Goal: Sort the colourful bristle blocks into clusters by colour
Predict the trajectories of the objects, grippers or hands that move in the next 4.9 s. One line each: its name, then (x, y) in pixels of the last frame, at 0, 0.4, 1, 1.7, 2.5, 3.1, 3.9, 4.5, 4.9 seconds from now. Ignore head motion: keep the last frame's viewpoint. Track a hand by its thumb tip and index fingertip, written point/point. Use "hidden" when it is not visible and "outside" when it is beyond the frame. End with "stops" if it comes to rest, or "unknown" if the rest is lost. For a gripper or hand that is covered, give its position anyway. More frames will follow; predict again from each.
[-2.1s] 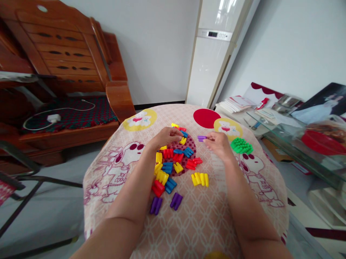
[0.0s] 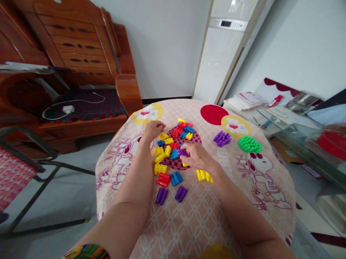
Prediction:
purple bristle block: (183, 153) (214, 133) (231, 143) (226, 143) (226, 143) hidden hidden hidden hidden
purple bristle block: hidden hidden hidden hidden (160, 167) (204, 135) (216, 134) (217, 134) hidden
left hand: (160, 128)/(165, 128) (161, 129)/(165, 128) (162, 129)/(165, 128) (167, 129)/(169, 129) (169, 132)/(170, 132) (187, 133)/(189, 133) (169, 123)/(169, 124) (165, 126)/(165, 122) (184, 123)/(183, 115)
right hand: (181, 156)/(181, 153) (215, 133)/(213, 136) (232, 144)/(229, 141) (232, 142)/(232, 141) (160, 169)/(155, 169) (207, 134)/(205, 131) (218, 131)/(212, 133) (209, 162)/(204, 154) (215, 157)/(207, 155)

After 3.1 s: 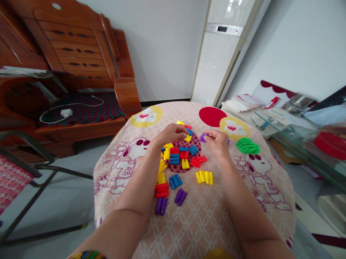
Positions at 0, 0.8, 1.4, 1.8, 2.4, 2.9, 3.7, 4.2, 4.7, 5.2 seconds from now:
purple bristle block: (203, 137) (215, 136) (215, 136) hidden hidden hidden hidden hidden hidden hidden
bunch of mixed-colour bristle blocks: (185, 132) (185, 132) (185, 132) (183, 133) (191, 154) (186, 158) (188, 154) (185, 156) (189, 153) (189, 153)
left hand: (186, 136)/(188, 136) (168, 126)/(169, 127) (165, 129)/(165, 125) (183, 125)/(182, 117) (197, 152)/(199, 146) (160, 152)/(157, 144) (173, 142)/(175, 137) stops
right hand: (206, 137)/(204, 133) (217, 133)/(211, 135) (208, 164)/(203, 157) (214, 159)/(206, 157) (212, 159)/(207, 151) (205, 163)/(199, 156) (203, 164)/(200, 157) (196, 167)/(191, 156) (202, 166)/(199, 164) (174, 192)/(169, 174)

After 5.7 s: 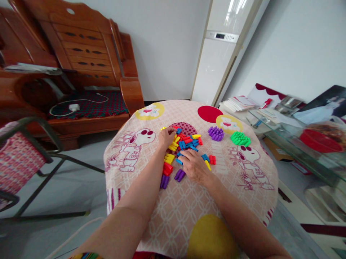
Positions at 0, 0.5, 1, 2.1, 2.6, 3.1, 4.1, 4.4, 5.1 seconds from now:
blue bristle block: hidden hidden (208, 149) (244, 147) (246, 148) (251, 152) stops
blue bristle block: hidden hidden (208, 148) (208, 148) (208, 148) (213, 147) (252, 155) stops
right hand: (183, 164)/(177, 162) (182, 166)/(180, 151) (205, 151)/(203, 144) (245, 148)/(245, 147) (246, 146)/(245, 144) (211, 149)/(210, 148) (254, 152)/(254, 154) (253, 155)/(252, 155) (204, 160)/(208, 162)

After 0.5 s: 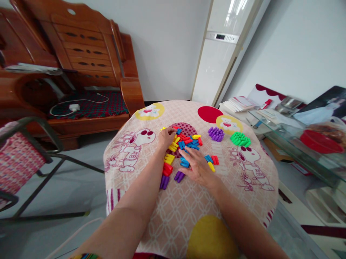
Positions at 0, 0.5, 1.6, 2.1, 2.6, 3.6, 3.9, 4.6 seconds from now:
blue bristle block: hidden (209, 150) (245, 148) (246, 149) (252, 153) stops
blue bristle block: hidden (208, 148) (208, 148) (208, 148) (214, 148) (252, 156) stops
right hand: (182, 166)/(180, 152) (205, 152)/(203, 145) (246, 148)/(245, 148) (246, 147)/(246, 145) (211, 149)/(210, 148) (255, 152)/(255, 154) (253, 155)/(252, 155) (204, 160)/(208, 162)

